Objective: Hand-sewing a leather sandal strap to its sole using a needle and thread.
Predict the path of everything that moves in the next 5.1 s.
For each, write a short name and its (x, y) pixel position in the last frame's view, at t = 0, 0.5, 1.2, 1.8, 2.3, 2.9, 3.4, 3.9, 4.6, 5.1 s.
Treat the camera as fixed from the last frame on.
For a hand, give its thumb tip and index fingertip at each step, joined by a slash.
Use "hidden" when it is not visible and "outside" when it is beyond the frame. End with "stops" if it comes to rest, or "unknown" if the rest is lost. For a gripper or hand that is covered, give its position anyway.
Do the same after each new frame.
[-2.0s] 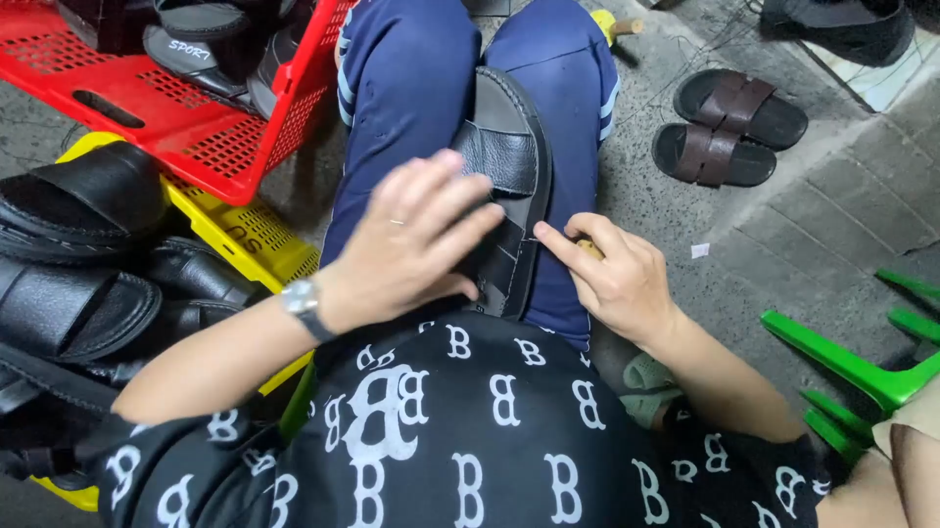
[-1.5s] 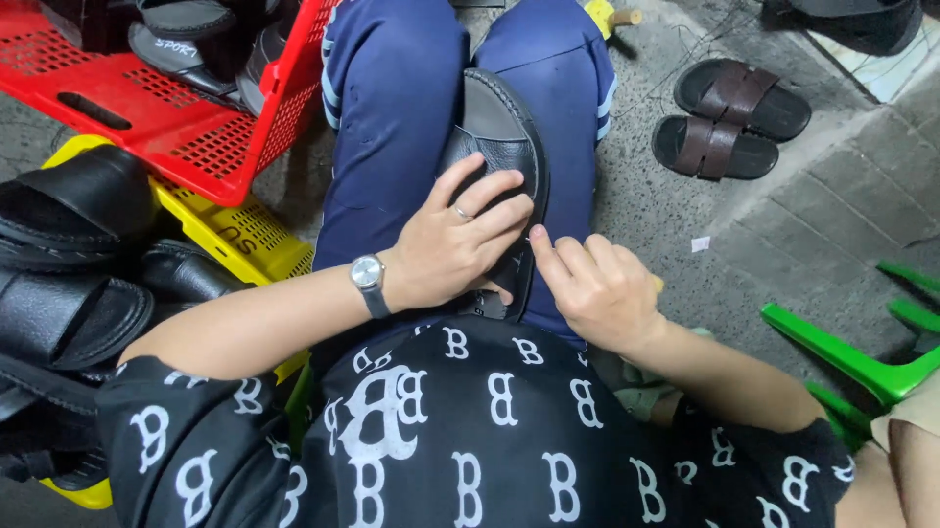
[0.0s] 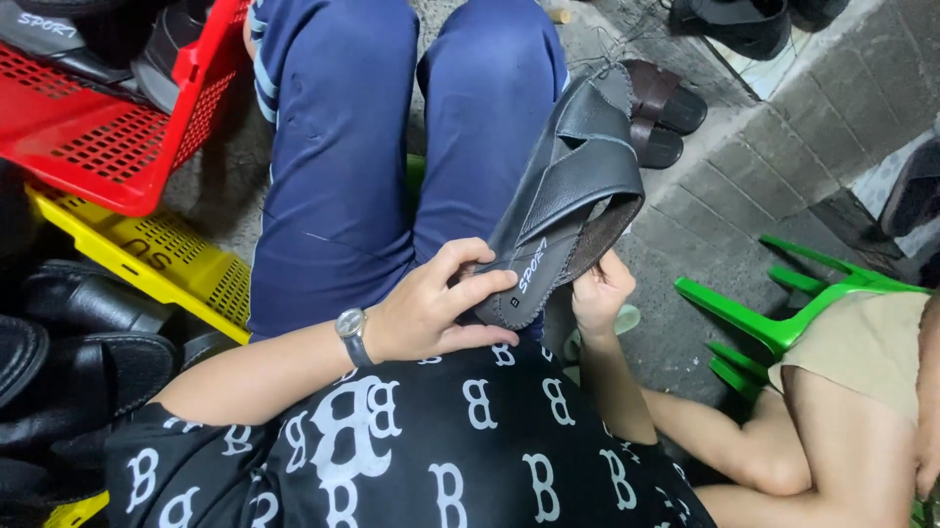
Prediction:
black leather cross-strap sandal: (573, 198) (564, 189) (451, 178) (446, 194) (445, 195) (440, 195) (442, 195) (441, 193) (445, 190) (464, 192)
wooden-handled sewing awl: hidden hidden hidden hidden hidden (528, 249) hidden hidden hidden (547, 244)
thin dark sewing thread: hidden hidden hidden hidden hidden hidden (498, 259) (525, 229) hidden hidden
left hand: (510, 331)/(515, 278) (479, 346)/(483, 312) (417, 273)/(416, 274) (277, 220)/(255, 243) (411, 317)/(432, 315) (436, 272)/(433, 260) (408, 287)/(421, 274) (119, 170)/(111, 154) (268, 139)/(280, 172) (474, 306)/(468, 207)
right hand: (574, 250)/(580, 242) (582, 254)/(581, 252) (498, 234)/(498, 214) (507, 253)/(497, 230) (504, 253)/(494, 232) (547, 266)/(511, 237) (510, 283)/(510, 269) (827, 150)/(811, 156) (518, 240)/(491, 205) (534, 254)/(499, 230)

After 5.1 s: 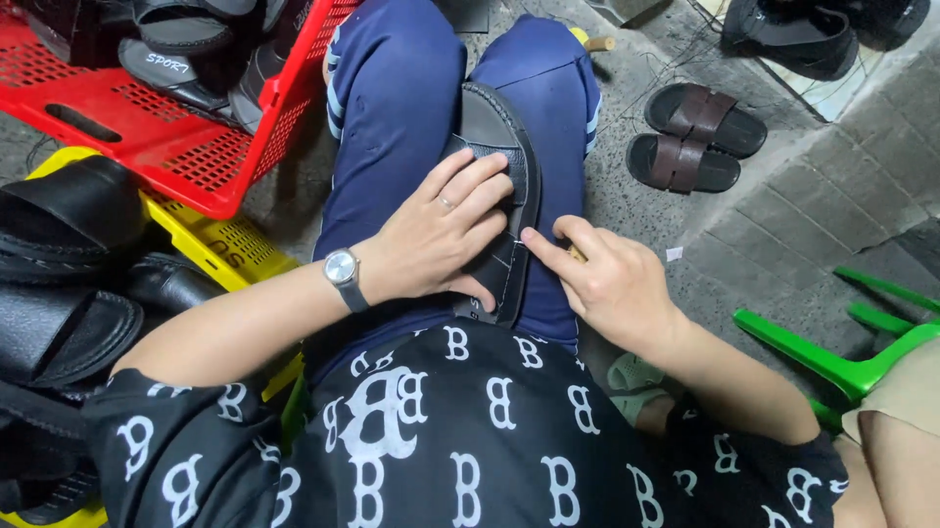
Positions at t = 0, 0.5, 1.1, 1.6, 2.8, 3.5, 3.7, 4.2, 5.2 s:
wooden-handled sewing awl: (573, 252) (554, 249) (532, 246) (558, 257) hidden (574, 252) (540, 239) (537, 241) (530, 245)
left hand: (499, 308)/(496, 214) (526, 310)/(516, 225) (452, 316)/(472, 316) (484, 269)/(476, 261) (407, 274)/(410, 302) (501, 302)/(514, 217) (521, 299)/(524, 214) (421, 269)/(406, 263) (408, 270)/(401, 264)
right hand: (559, 261)/(527, 238) (533, 255)/(522, 238) (539, 263)/(533, 250) (586, 277)/(547, 238) (546, 246)/(518, 216) (560, 262)/(529, 236) (554, 265)/(526, 236) (531, 260)/(524, 235) (524, 257)/(526, 238)

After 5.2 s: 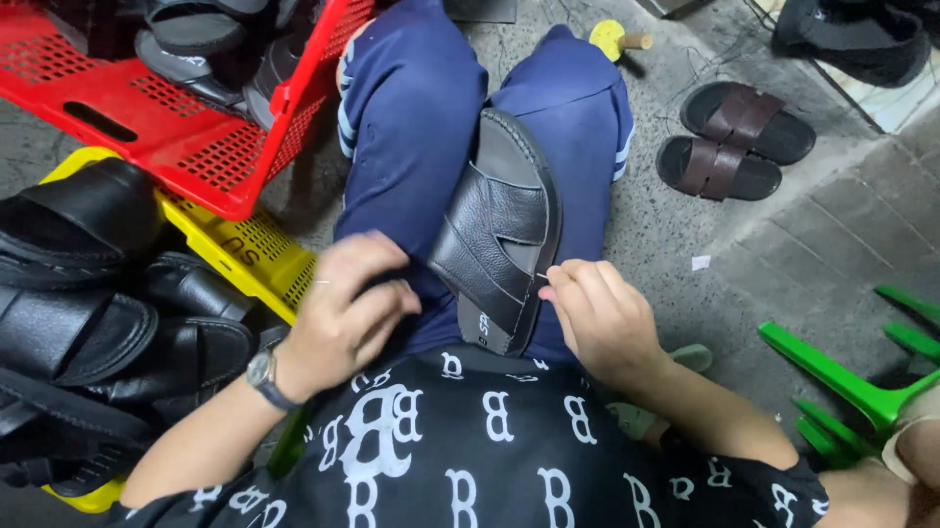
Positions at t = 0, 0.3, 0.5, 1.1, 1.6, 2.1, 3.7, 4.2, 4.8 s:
black leather cross-strap sandal: (501, 230) (497, 238) (496, 240) (499, 236) (502, 228) (499, 231) (511, 258) stops
wooden-handled sewing awl: (549, 279) (548, 279) (547, 279) (544, 279) (614, 295) (587, 295) hidden (612, 302) (601, 293)
left hand: (421, 306)/(414, 297) (471, 343)/(490, 336) (449, 343)/(459, 352) (485, 299)/(476, 277) (499, 291)/(490, 270) (499, 294)/(491, 275) (421, 309)/(448, 297) (416, 289)/(398, 260) (495, 302)/(508, 258)
right hand: (542, 290)/(546, 271) (546, 291)/(543, 267) (551, 291)/(545, 268) (548, 287)/(546, 268) (617, 301)/(584, 275) (576, 298)/(551, 270) (592, 332)/(589, 335) (601, 290)/(589, 287) (552, 311)/(549, 270)

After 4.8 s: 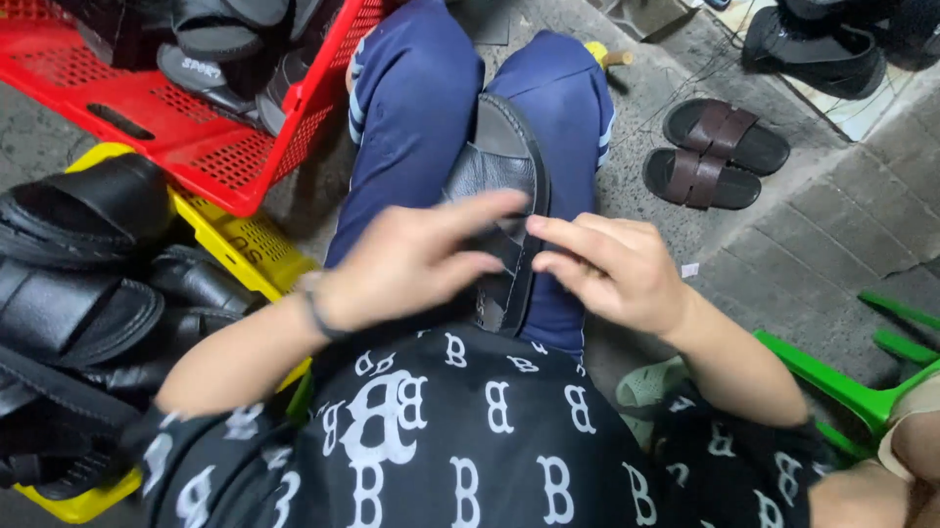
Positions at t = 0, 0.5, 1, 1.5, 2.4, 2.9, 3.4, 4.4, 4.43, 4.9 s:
wooden-handled sewing awl: (584, 262) (576, 256) (540, 245) (538, 245) (562, 260) (577, 269) (550, 254) hidden hidden hidden
thin dark sewing thread: hidden (417, 237) (387, 217) hidden hidden (435, 196) (434, 197) (438, 194) (436, 192) (493, 227)
left hand: (486, 265)/(497, 224) (372, 249)/(362, 204) (513, 312)/(521, 215) (514, 253)/(505, 248) (466, 137)/(489, 126) (462, 308)/(465, 273) (476, 290)/(497, 259) (258, 82)/(276, 34) (333, 109)/(346, 71) (476, 162)/(485, 185)
right hand: (538, 269)/(533, 228) (574, 251)/(539, 238) (555, 268)/(534, 240) (539, 261)/(536, 242) (575, 293)/(568, 264) (553, 263)/(536, 257) (528, 250)/(521, 232) unknown

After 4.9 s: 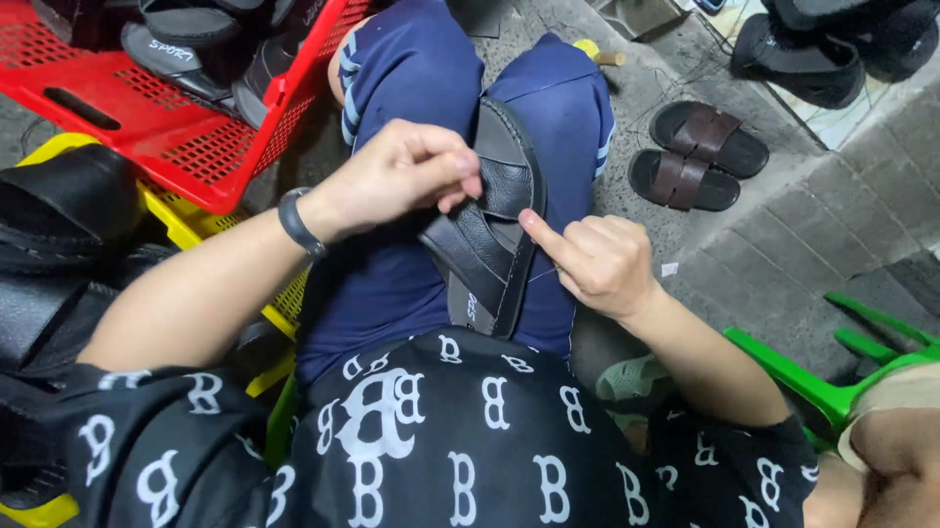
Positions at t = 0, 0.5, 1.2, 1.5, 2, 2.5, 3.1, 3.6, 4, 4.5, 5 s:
black leather cross-strap sandal: (491, 220) (488, 218) (485, 202) (483, 199) (496, 206) (493, 218) (489, 215) (479, 223) (499, 209) (486, 220) (487, 217)
wooden-handled sewing awl: hidden (564, 258) (539, 243) (536, 247) (565, 262) (570, 280) (518, 266) (543, 268) (564, 269) (593, 271) (561, 247)
thin dark sewing thread: (492, 235) (431, 198) (387, 149) (388, 202) (463, 236) (535, 269) (492, 262) (451, 227) (451, 220) stops
left hand: (479, 169)/(487, 193) (234, 91)/(192, 71) (507, 261)/(514, 214) (515, 274)/(497, 258) (522, 269)/(524, 228) (416, 247)/(487, 185) (478, 273)/(502, 210) (284, 105)/(302, 55) (494, 200)/(500, 240) (418, 196)/(400, 195) (199, 106)/(187, 104)
right hand: (568, 232)/(524, 213) (566, 271)/(543, 244) (548, 265)/(532, 237) (529, 261)/(534, 243) (546, 266)/(534, 242) (534, 276)/(531, 279) (506, 260)/(499, 252) (819, 189)/(787, 171) (570, 234)/(533, 213) (580, 272)/(572, 255) (573, 267)/(549, 236)

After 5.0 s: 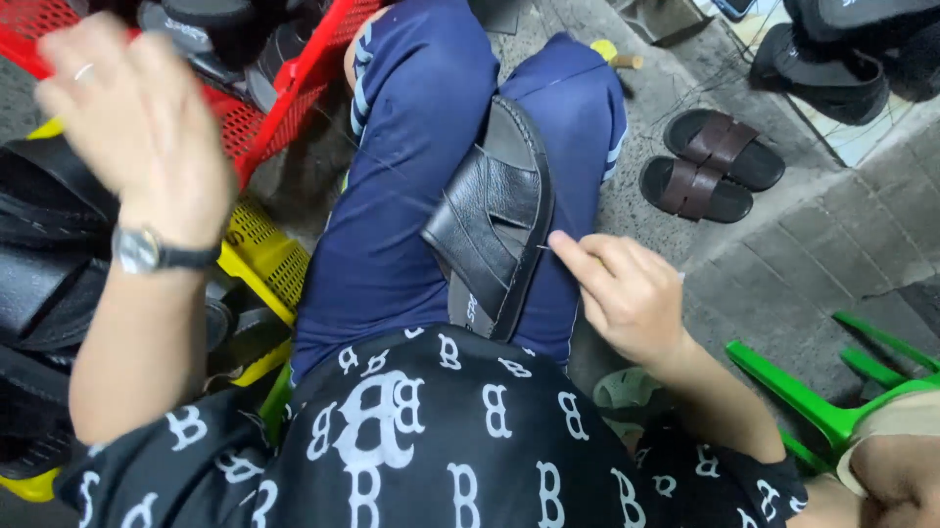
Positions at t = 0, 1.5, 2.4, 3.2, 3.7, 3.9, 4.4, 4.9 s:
wooden-handled sewing awl: (567, 254) (542, 250) (572, 283) (685, 292) (630, 309) (612, 312) (602, 284) (595, 319)
thin dark sewing thread: (455, 213) (505, 230) (504, 252) (464, 208) (457, 204) (547, 285) (470, 216) (470, 217)
left hand: (211, 87)/(199, 85) (498, 243)/(504, 232) (427, 291)/(488, 204) (347, 122)/(302, 130) (310, 133)/(277, 97) (458, 229)/(416, 162) (462, 390)/(450, 407) outside
right hand: (578, 275)/(555, 242) (536, 260)/(537, 236) (545, 277)/(550, 263) (644, 332)/(646, 320) (590, 332)/(580, 296) (574, 322)/(564, 313) (555, 294)/(550, 263) (545, 332)/(541, 329)

